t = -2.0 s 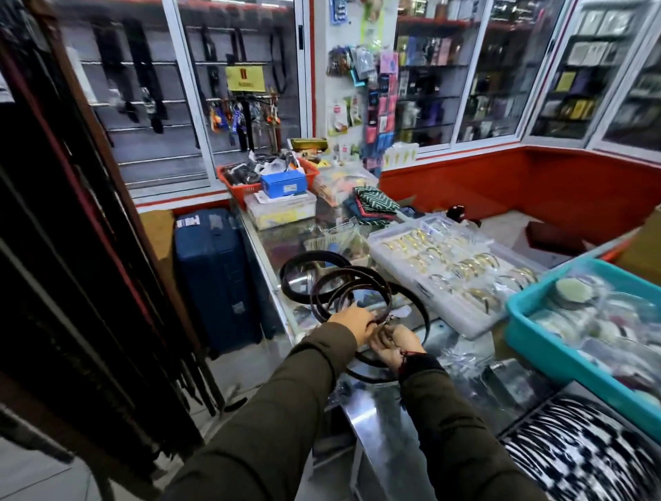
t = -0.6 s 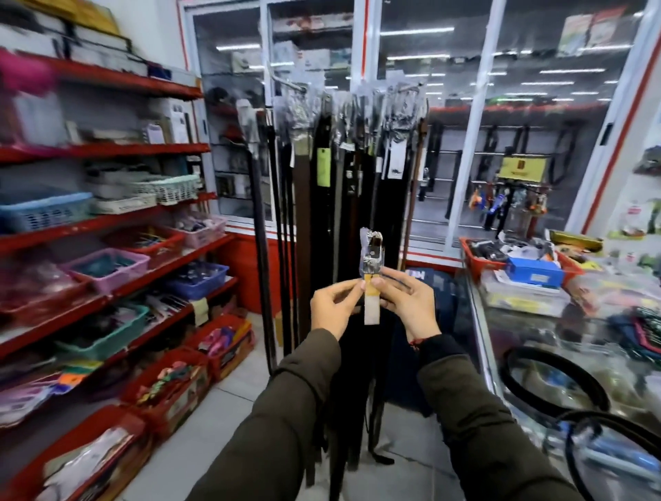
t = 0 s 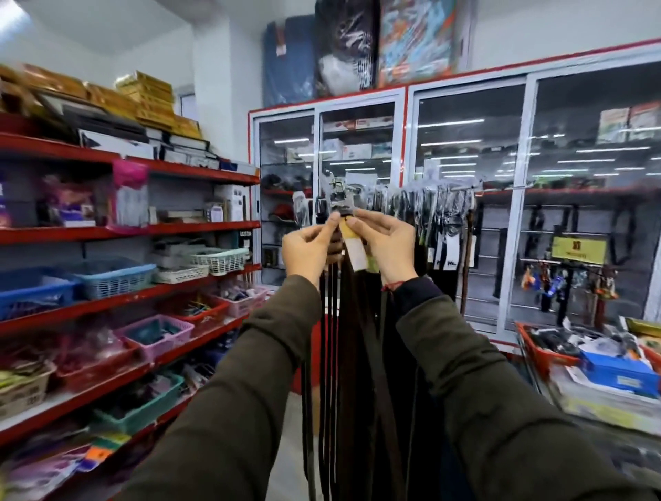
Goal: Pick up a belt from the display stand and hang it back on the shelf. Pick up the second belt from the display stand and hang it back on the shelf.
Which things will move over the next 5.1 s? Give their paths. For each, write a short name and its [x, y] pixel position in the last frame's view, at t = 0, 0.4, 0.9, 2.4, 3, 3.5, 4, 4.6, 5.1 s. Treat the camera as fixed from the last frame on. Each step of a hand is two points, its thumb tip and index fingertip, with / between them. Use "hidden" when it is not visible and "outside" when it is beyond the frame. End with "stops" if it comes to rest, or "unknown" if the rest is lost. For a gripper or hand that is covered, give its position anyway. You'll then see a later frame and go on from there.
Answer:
dark brown belt with long yellow-white tag: [374, 356] [331, 327] [342, 331] hidden hidden [358, 336] stops
dark belt with yellow barcode tag: hidden hidden hidden outside outside outside [390, 461] [320, 350] [311, 348]
left hand: [337, 216]/[340, 233] [327, 199]/[328, 212] [341, 217]/[346, 227] outside outside outside/[529, 493] [385, 340]/[384, 327] [328, 216]/[328, 223] [331, 229]/[334, 233]
right hand: [352, 226]/[355, 218] [337, 208]/[342, 202] [359, 230]/[355, 219] outside outside outside/[558, 482] [394, 331]/[398, 317] [338, 210]/[338, 213] [349, 233]/[347, 226]

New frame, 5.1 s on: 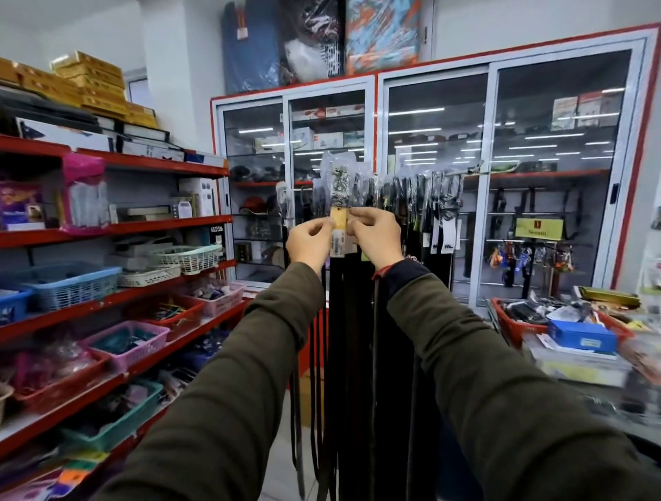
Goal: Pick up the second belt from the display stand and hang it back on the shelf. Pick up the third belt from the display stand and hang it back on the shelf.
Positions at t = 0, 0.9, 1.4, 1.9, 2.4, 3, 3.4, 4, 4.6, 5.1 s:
dark belt with yellow barcode tag: [337, 341] [351, 282] stops
black belt with small yellow buckle tag: outside outside [649, 465] [631, 455] [540, 440] [478, 385] [483, 318] [472, 311] [460, 303] [460, 303]
left hand: [333, 219]/[335, 223] [552, 417]/[543, 383] outside [589, 470]/[602, 456] [516, 400]/[505, 391] [476, 276]/[468, 270] [481, 194]/[469, 195] [476, 198]/[472, 202] [456, 217]/[451, 176] [430, 217]/[427, 180]
right hand: [352, 223]/[348, 215] [603, 430]/[642, 422] outside outside [534, 421]/[535, 407] [492, 290]/[485, 277] [491, 214]/[483, 207] [485, 211]/[478, 212] [465, 215]/[473, 179] [454, 213]/[465, 179]

